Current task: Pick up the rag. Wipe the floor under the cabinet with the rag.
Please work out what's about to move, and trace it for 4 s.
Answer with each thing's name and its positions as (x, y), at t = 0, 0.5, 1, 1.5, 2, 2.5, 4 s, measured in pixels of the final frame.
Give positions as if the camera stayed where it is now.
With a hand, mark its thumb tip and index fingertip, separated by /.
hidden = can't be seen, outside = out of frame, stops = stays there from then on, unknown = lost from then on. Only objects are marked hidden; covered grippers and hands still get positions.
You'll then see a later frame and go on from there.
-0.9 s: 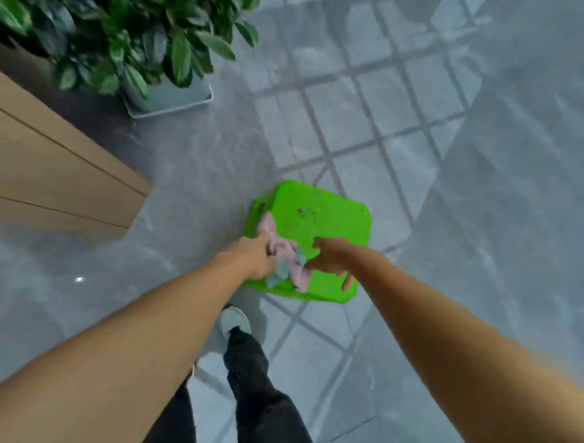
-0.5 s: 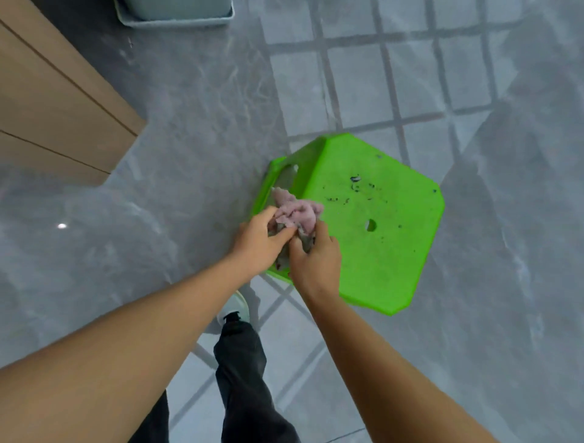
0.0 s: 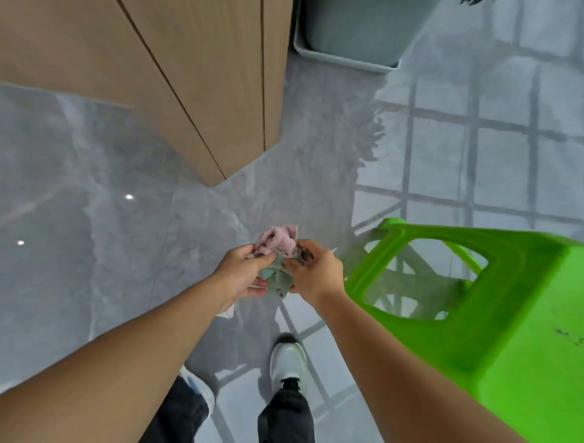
pink and green rag: (278, 256) (242, 186) (231, 187) (267, 159) (244, 178) (278, 153) (135, 147)
left hand: (277, 253)/(276, 252) (240, 186)/(239, 190) (207, 222)/(174, 207) (202, 222)/(171, 206) (202, 221)/(171, 206) (203, 221)/(171, 206) (129, 205)/(101, 205)
right hand: (287, 260)/(289, 249) (247, 188)/(249, 168) (219, 212)/(218, 201) (262, 176)/(261, 159) (238, 187)/(259, 156) (264, 164)/(299, 142) (125, 167)/(128, 133)

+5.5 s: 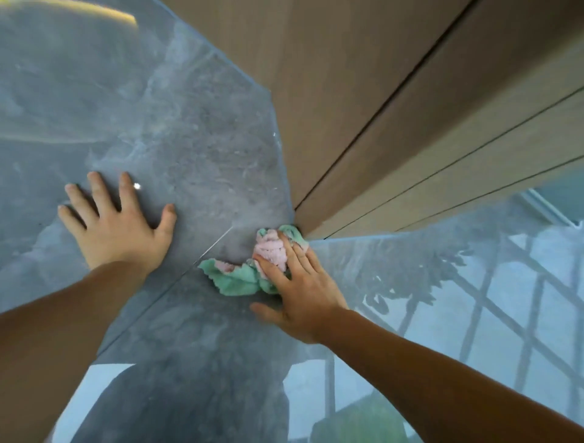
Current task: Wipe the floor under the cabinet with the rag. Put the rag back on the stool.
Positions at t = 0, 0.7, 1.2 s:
pink and green rag: (260, 263) (404, 253) hidden
left hand: (170, 208)/(120, 180) (332, 279)/(307, 256) outside
right hand: (253, 304)/(258, 254) (366, 266)/(395, 240) unknown

